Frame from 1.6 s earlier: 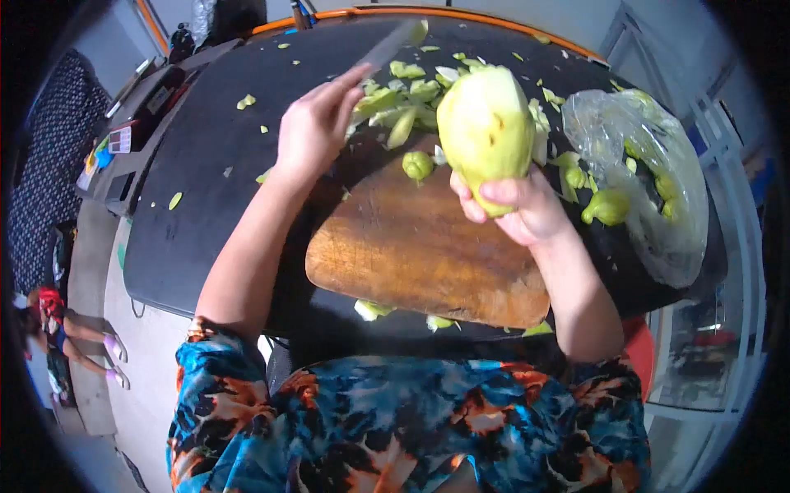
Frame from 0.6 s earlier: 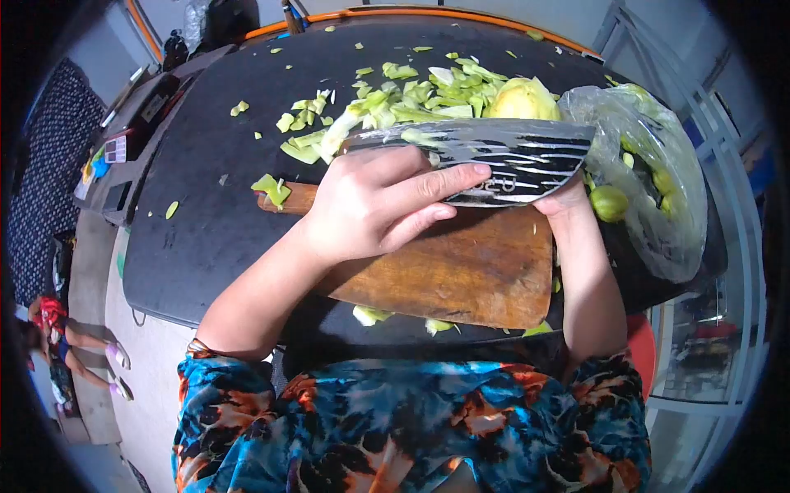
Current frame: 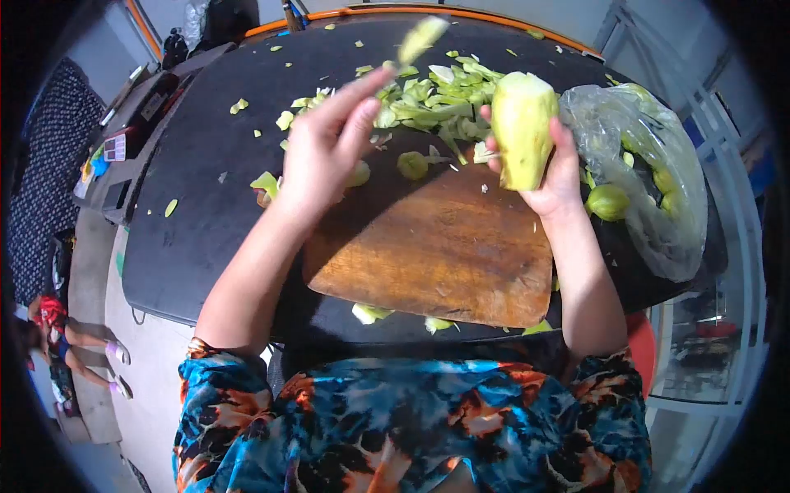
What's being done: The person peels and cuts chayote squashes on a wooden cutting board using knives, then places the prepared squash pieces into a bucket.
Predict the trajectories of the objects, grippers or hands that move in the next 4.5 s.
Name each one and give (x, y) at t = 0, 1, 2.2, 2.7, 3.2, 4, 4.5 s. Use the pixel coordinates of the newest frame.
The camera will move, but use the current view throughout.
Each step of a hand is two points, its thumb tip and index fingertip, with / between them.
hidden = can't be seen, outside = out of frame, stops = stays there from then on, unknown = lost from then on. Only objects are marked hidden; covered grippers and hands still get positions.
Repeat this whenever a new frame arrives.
large chayote squash: (523, 129) (496, 93) (496, 87) (500, 125) (495, 95) (554, 108) (538, 106)
striped cleaver with wooden handle: (401, 59) (454, 125) (471, 132) (438, 71) (489, 155) (420, 135) (391, 134)
rounded chayote end piece: hidden (525, 135) (477, 291) (477, 291) (477, 291) (477, 291) (489, 291)
left hand: (378, 105)/(384, 76) (441, 174)/(473, 137) (451, 186)/(482, 145) (401, 132)/(416, 90) (454, 215)/(492, 171) (438, 169)/(440, 126) (477, 310)/(503, 271)
right hand: (557, 116)/(502, 100) (527, 126)/(495, 121) (532, 120)/(496, 118) (545, 109)/(482, 110) (521, 123)/(482, 112) (596, 104)/(534, 98) (580, 100)/(520, 101)

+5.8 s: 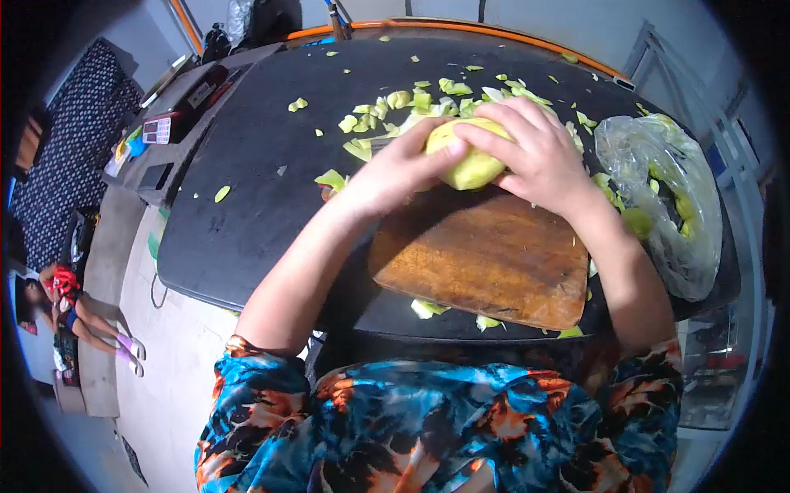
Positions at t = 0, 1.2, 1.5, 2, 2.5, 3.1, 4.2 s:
large chayote squash: (469, 154) (428, 137) (435, 135) (435, 153) (448, 158) (447, 151) (470, 187)
striped cleaver with wooden handle: hidden (499, 178) (532, 164) (516, 151) (468, 232) (487, 200) (551, 120)
left hand: (467, 144)/(455, 127) (396, 129)/(434, 124) (399, 117)/(445, 120) (402, 121)/(449, 135) (413, 131)/(475, 145) (411, 130)/(463, 142) (425, 149)/(481, 155)
right hand: (498, 162)/(465, 131) (518, 182)/(516, 159) (544, 165)/(547, 122) (528, 215)/(556, 197) (494, 287)/(523, 249) (500, 246)/(535, 222) (549, 154)/(569, 170)

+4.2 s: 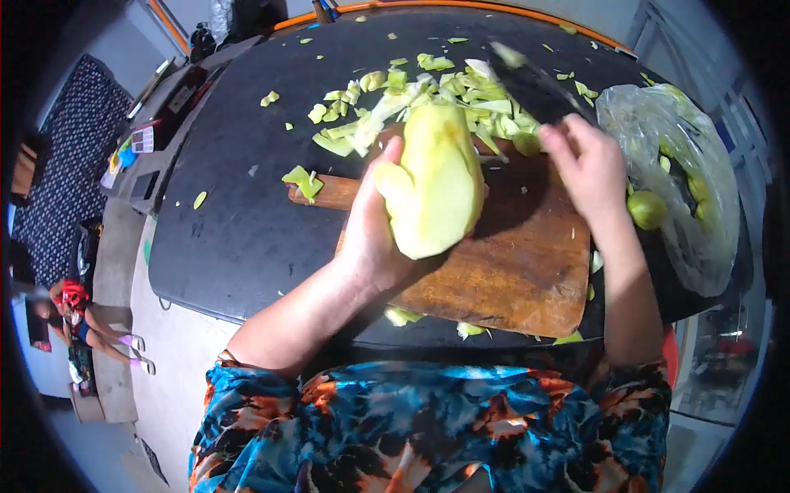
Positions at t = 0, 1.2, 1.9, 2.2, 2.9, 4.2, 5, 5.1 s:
large chayote squash: (437, 179) (395, 157) (400, 149) (406, 160) (403, 138) (398, 161) (404, 148) (401, 150)
striped cleaver with wooden handle: (537, 89) (495, 119) (424, 232) (506, 114) (435, 218) (502, 101) (424, 237) (422, 240)
left hand: (376, 138)/(450, 137) (339, 128)/(405, 124) (343, 122)/(435, 128) (345, 125)/(418, 134) (351, 117)/(439, 130) (345, 133)/(406, 133) (348, 127)/(429, 126) (344, 126)/(428, 126)
right hand: (539, 131)/(565, 149) (512, 190)/(549, 188) (457, 294)/(500, 249) (507, 170)/(544, 176) (462, 279)/(509, 241) (529, 162)/(560, 175) (449, 296)/(494, 259) (449, 297)/(491, 260)

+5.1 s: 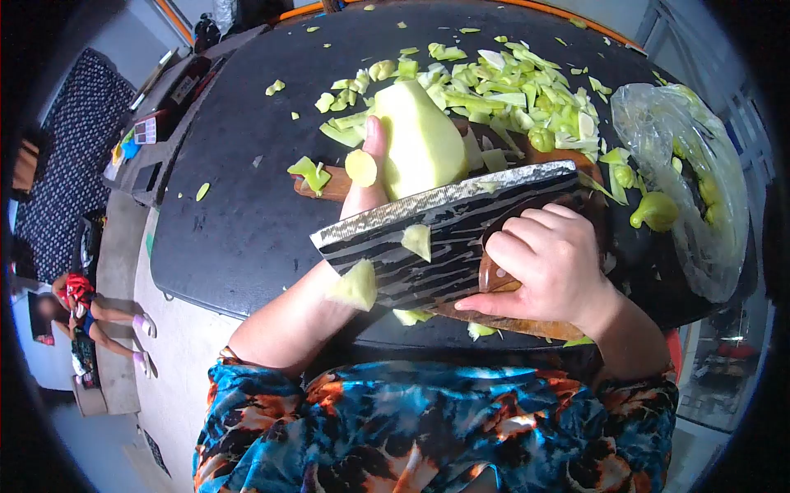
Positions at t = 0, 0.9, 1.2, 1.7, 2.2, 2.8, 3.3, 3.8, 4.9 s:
large chayote squash: (417, 142) (411, 147) (412, 116) (410, 154) (501, 181) (406, 158) (423, 126) (413, 144) (419, 125)
striped cleaver with wooden handle: (438, 239) (529, 109) (460, 193) (543, 80) (519, 102) (475, 160) (444, 223) (532, 95) (441, 231)
left hand: (356, 115)/(445, 117) (350, 123)/(415, 124) (351, 119)/(446, 121) (353, 125)/(420, 118) (529, 235)/(489, 144) (374, 121)/(439, 123) (371, 111)/(466, 132) (343, 114)/(431, 116) (371, 108)/(463, 130)
right hand: (465, 300)/(510, 262) (532, 177)/(576, 183) (483, 260)/(536, 236) (564, 133)/(586, 154) (511, 194)/(539, 168) (503, 249)/(537, 211) (468, 290)/(515, 255) (547, 147)/(576, 162) (472, 308)/(523, 257)

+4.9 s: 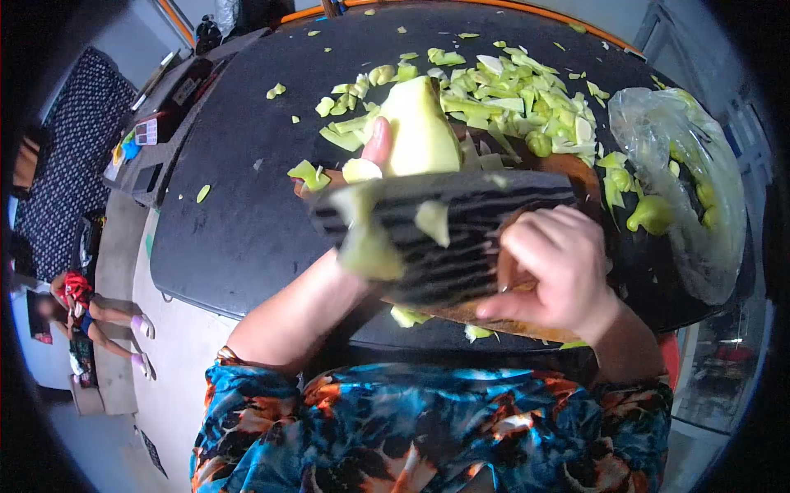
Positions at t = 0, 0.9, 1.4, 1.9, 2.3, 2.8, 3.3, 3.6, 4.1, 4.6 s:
large chayote squash: (417, 131) (427, 160) (399, 138) (402, 138) (389, 123) (393, 146) (406, 180) (421, 160) (435, 172) (409, 116)
striped cleaver with wooden handle: (438, 234) (551, 91) (429, 232) (433, 229) (454, 193) (482, 146) (473, 156) (511, 118) (510, 125) (457, 189)
left hand: (370, 114)/(460, 135) (372, 124)/(446, 133) (347, 113)/(432, 128) (350, 113)/(430, 123) (338, 117)/(420, 122) (328, 122)/(403, 117) (350, 124)/(436, 116) (365, 128)/(438, 127) (383, 133)/(452, 138) (361, 132)/(436, 137)
right hand: (468, 309)/(519, 259) (568, 125)/(586, 153) (464, 297)/(510, 253) (463, 296)/(507, 258) (474, 257)/(523, 226) (507, 227)/(551, 211) (492, 226)/(538, 216) (536, 193)/(570, 198) (518, 179)/(554, 191) (498, 260)/(543, 237)

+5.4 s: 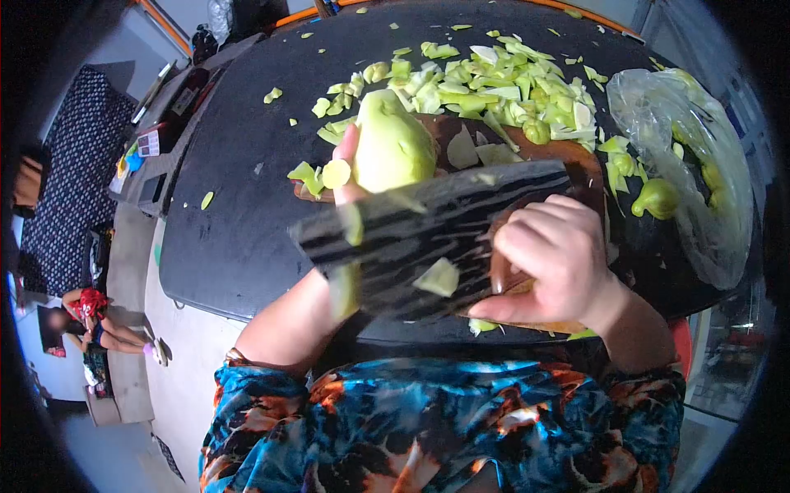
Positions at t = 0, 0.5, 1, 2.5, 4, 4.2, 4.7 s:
large chayote squash: (393, 143) (393, 145) (394, 147) (395, 138) (395, 132) (390, 127) (415, 127)
striped cleaver with wooden handle: (422, 240) (429, 228) (481, 136) (433, 222) (442, 216) (454, 193) (457, 196)
left hand: (332, 126)/(426, 125) (340, 132)/(418, 116) (338, 125)/(411, 114) (340, 124)/(424, 129) (345, 119)/(427, 120) (338, 125)/(410, 114) (369, 136)/(435, 133)
right hand: (468, 312)/(516, 257) (460, 292)/(509, 253) (511, 198)/(549, 193) (463, 288)/(511, 244) (457, 279)/(506, 240) (470, 258)/(523, 223) (465, 262)/(518, 233)

